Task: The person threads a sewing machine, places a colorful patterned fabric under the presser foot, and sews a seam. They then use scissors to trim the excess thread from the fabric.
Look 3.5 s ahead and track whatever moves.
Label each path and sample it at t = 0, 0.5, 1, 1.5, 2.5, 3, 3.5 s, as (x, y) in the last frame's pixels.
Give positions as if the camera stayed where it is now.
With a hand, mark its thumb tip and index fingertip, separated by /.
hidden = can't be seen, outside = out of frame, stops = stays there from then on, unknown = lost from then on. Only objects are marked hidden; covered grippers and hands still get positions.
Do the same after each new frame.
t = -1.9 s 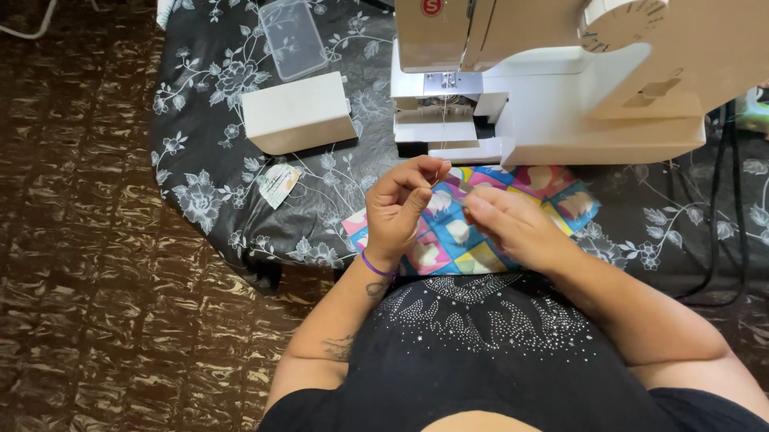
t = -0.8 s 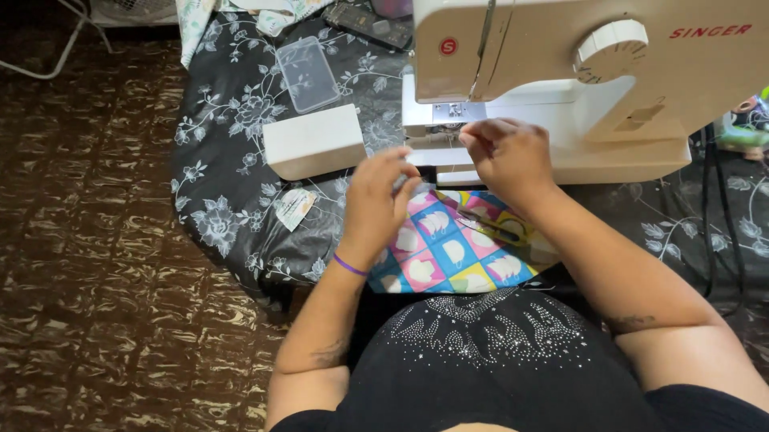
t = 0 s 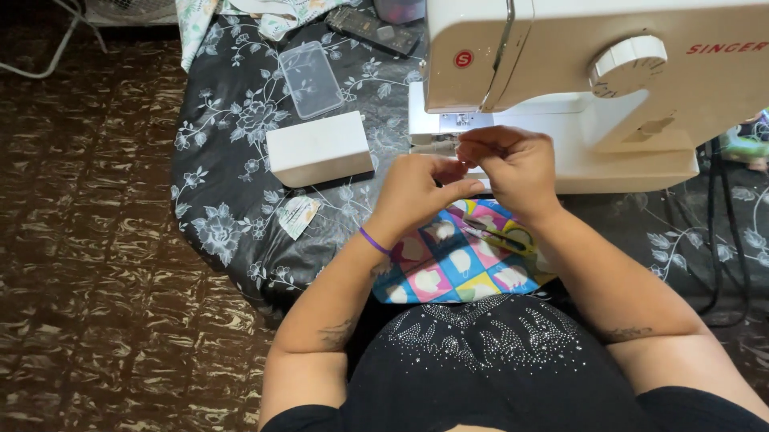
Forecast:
white sewing thread: (461, 158) (450, 151) (457, 126) (455, 118) stops
left hand: (482, 186)/(466, 173) (450, 157)/(450, 154) (449, 132)/(439, 131) (447, 132)/(444, 120) (443, 103)/(431, 111) (437, 114)/(430, 108) (442, 114)/(435, 109)
right hand: (464, 147)/(461, 141) (452, 150)/(452, 148) (464, 123)/(470, 127) (469, 116)/(476, 117) stops

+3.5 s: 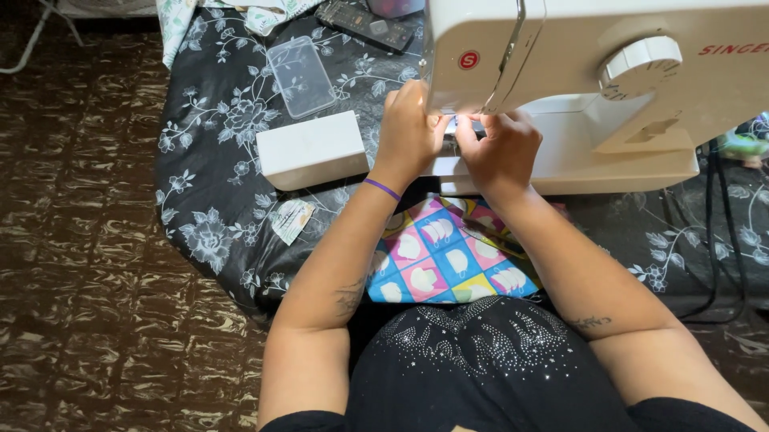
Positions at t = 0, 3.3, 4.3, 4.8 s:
white sewing thread: (454, 119) (390, 101) (450, 136) (468, 138)
left hand: (442, 117)/(434, 112) (350, 84)/(350, 80) (450, 142)/(441, 139) (473, 150)/(477, 152)
right hand: (466, 120)/(474, 122) outside (462, 209)/(456, 148) (492, 174)/(481, 154)

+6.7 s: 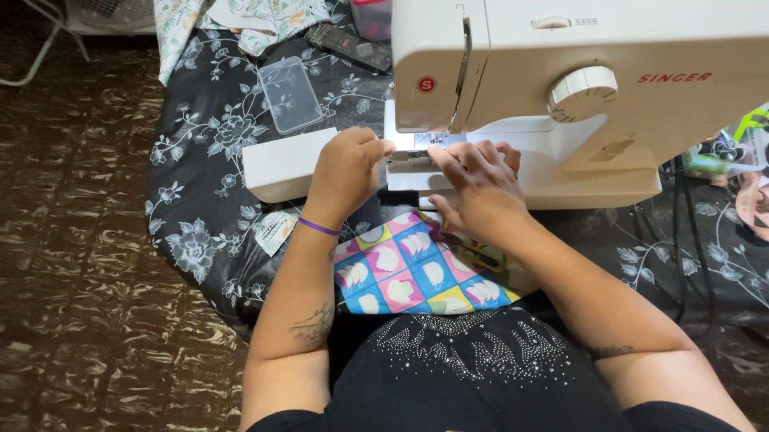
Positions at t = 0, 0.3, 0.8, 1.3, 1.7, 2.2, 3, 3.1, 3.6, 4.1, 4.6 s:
colorful patterned fabric piece: (423, 266) (423, 266) (423, 266) (423, 266) (423, 266) (423, 266) (423, 266) (423, 266) (423, 266) (423, 266) (448, 319)
white sewing machine extension tray: (288, 166) (288, 166) (288, 166) (288, 166) (288, 166) (288, 166) (288, 166) (288, 166) (311, 158) (306, 158) (410, 199)
yellow thread snips: (478, 257) (478, 257) (478, 257) (478, 257) (478, 257) (473, 252) (465, 244) (467, 250) (623, 262) (637, 261) (637, 261)
white sewing thread: (406, 150) (417, 162) (419, 159) (414, 159) (439, 153) (389, 108) hidden hidden hidden hidden hidden
white hinged bobbin cover: (416, 181) (416, 181) (416, 181) (416, 181) (416, 181) (417, 180) (461, 179) stops
left hand: (382, 148)/(385, 158) (408, 171)/(406, 178) (418, 165)/(419, 170) (395, 147)/(395, 149) (411, 175)/(434, 159) (374, 102)/(380, 102) (413, 267)/(410, 225) (406, 268)/(396, 224) (329, 190)/(315, 147) (304, 200)/(279, 132) (385, 235)/(397, 173)
right hand: (435, 199)/(431, 150) (434, 196)/(424, 149) (430, 197)/(423, 157) (436, 196)/(438, 169) (413, 208)/(416, 181) (457, 195)/(453, 195) (464, 252)/(471, 242) (477, 273)/(478, 249) (626, 268)/(627, 257) (490, 274)/(493, 234) (529, 353)/(522, 357)

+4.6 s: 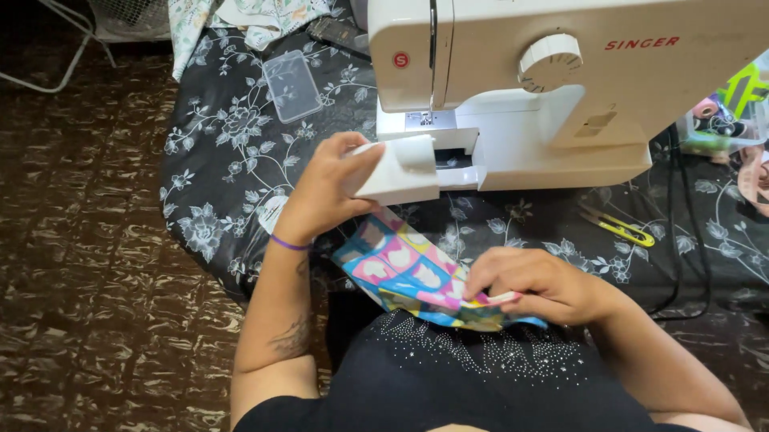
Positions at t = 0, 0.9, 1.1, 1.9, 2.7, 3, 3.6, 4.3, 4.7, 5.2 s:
colorful patterned fabric piece: (421, 274) (415, 248) (419, 245) (410, 244) (419, 235) (421, 238) (444, 243) (401, 218) (388, 219) (380, 204)
white sewing machine extension tray: (394, 170) (416, 158) (417, 157) (409, 158) (423, 155) (461, 156) stops
left hand: (374, 208)/(383, 147) (405, 195)/(407, 136) (413, 191)/(373, 108) (399, 189)/(361, 124) (426, 186)/(374, 118) (406, 176)/(368, 127) (429, 209)/(417, 197) (333, 128)/(319, 141) (320, 144)/(311, 139) (354, 115)/(359, 112)
right hand: (498, 306)/(496, 314) (464, 199)/(451, 179) (472, 196)/(457, 175) (463, 191)/(449, 173) (468, 176)/(466, 169) (472, 178)/(477, 177) (484, 203)/(479, 196) (506, 190)/(501, 175) (457, 161)/(456, 169) (427, 157)/(447, 157)

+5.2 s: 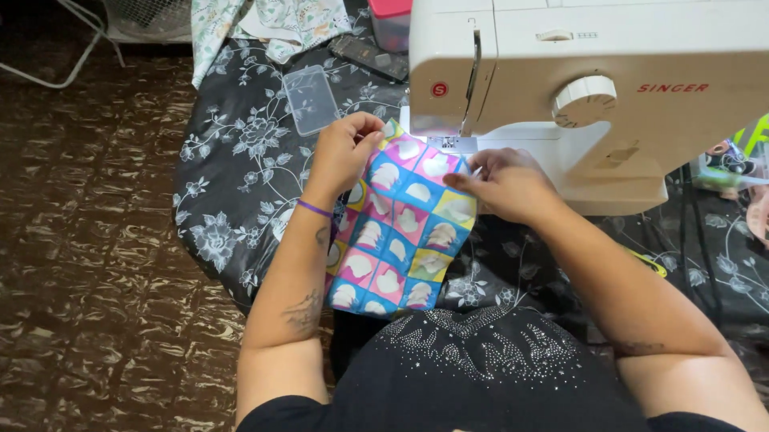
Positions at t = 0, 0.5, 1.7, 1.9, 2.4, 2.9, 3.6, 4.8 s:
colorful patterned fabric piece: (399, 222) (401, 220) (663, 266) (734, 280) (760, 260) (755, 264) (638, 278) (575, 335)
metal scissors: hidden hidden hidden hidden hidden outside hidden (660, 349)
left hand: (380, 133)/(384, 130) (373, 131)/(380, 131) (761, 232)/outside outside outside outside (692, 260)/(686, 254) (624, 319)/(607, 279)
right hand: (451, 179)/(470, 179) (473, 166)/(481, 178) outside outside outside outside outside outside/(656, 361)

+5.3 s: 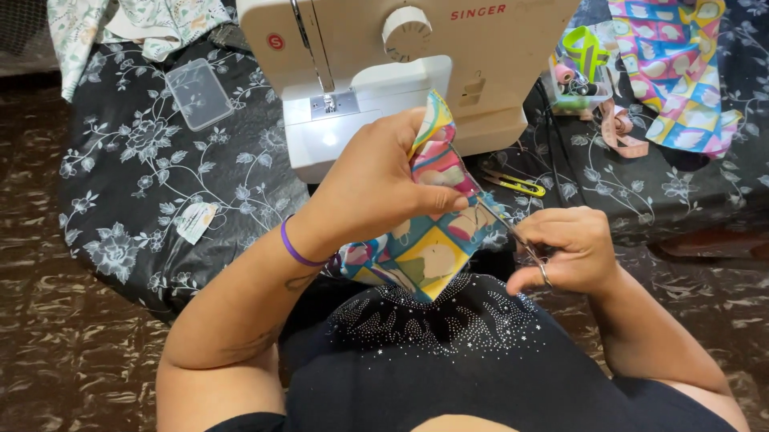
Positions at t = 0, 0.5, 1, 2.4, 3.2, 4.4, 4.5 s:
colorful patterned fabric piece: (423, 228) (422, 226) (413, 227) (407, 228) (406, 227) (402, 235) (401, 236)
metal scissors: (512, 232) (506, 227) (504, 229) (495, 213) (497, 215) (485, 197) (486, 196)
left hand: (462, 204)/(436, 169) (459, 204)/(430, 170) (454, 198)/(416, 166) (432, 192)/(430, 173) (428, 177)/(430, 174) (422, 187)/(439, 178) (420, 186)/(436, 179)
right hand: (509, 297)/(524, 255) (503, 285)/(518, 252) (500, 287)/(524, 250) (482, 255)/(508, 233) (483, 259)/(515, 231) (486, 247)/(520, 212) (488, 239)/(526, 214)

